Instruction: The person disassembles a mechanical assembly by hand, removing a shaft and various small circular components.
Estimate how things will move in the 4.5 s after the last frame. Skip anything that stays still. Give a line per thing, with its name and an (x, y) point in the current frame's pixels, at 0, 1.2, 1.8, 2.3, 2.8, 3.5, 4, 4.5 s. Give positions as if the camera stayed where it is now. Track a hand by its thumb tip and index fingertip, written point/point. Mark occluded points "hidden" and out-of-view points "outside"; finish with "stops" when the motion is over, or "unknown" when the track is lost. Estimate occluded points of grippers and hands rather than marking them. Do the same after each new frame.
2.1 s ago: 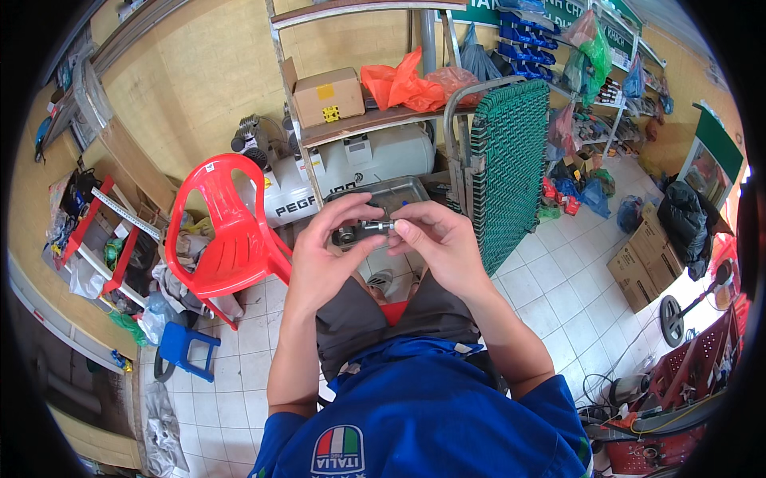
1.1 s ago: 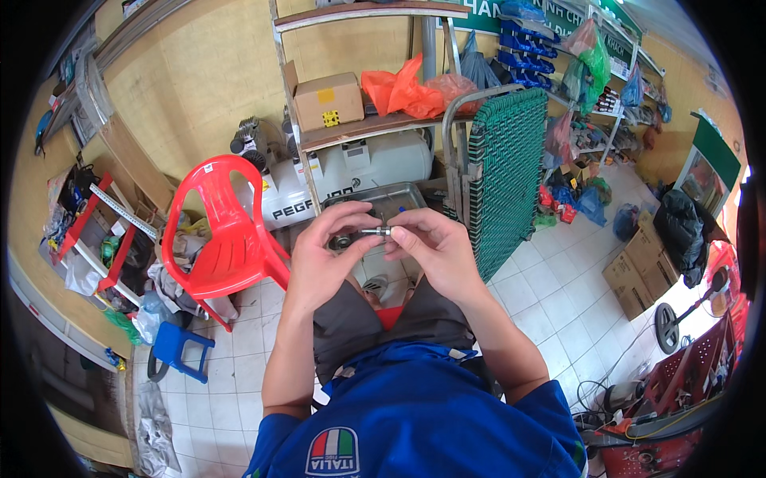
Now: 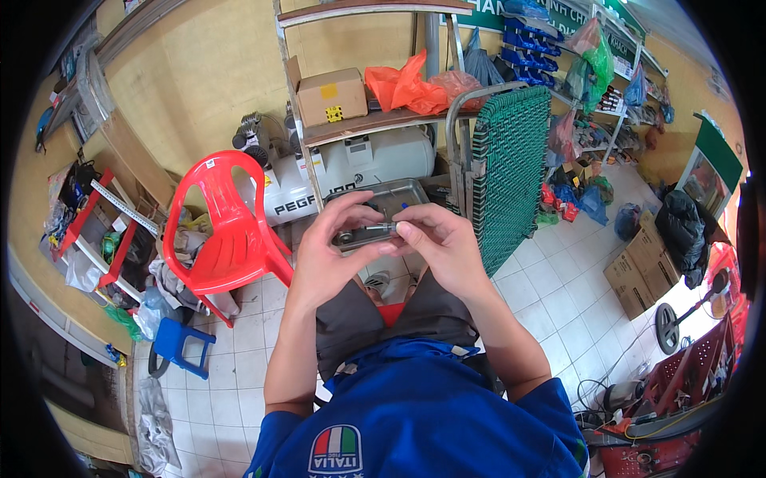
small metal shaft assembly: (379, 227) (378, 225) (377, 229) (376, 229) (382, 235) (384, 212) (382, 211) (377, 210)
left hand: (382, 237)/(370, 198) (383, 235)/(369, 196) (387, 239)/(376, 203) (382, 235)/(370, 200) (380, 239)/(378, 233) (377, 212)/(377, 211) (376, 212)/(376, 208) (372, 211)/(372, 206)
right hand: (402, 227)/(394, 217) (400, 227)/(392, 217) (400, 228)/(392, 218) (397, 229)/(389, 221) (395, 235)/(389, 228) (387, 209)/(384, 206) stops

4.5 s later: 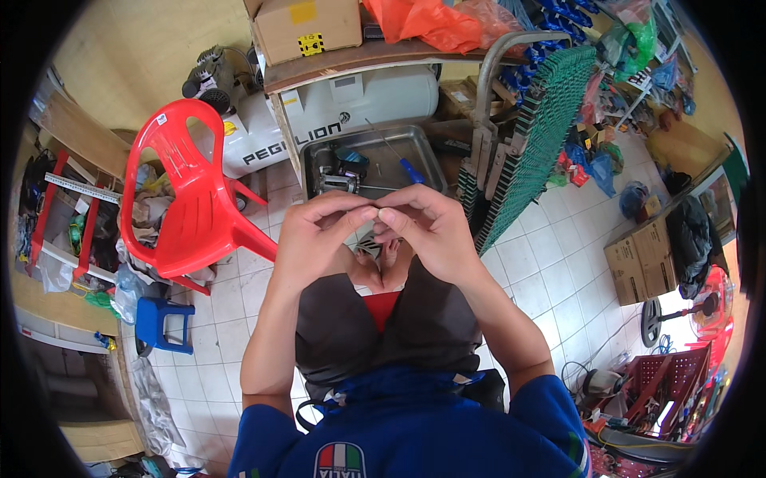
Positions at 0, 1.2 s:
small metal shaft assembly: (376, 215) (395, 164)
left hand: (367, 216)/(368, 205) (395, 175)/(394, 152)
right hand: (386, 213)/(379, 205) (419, 162)/(412, 157)

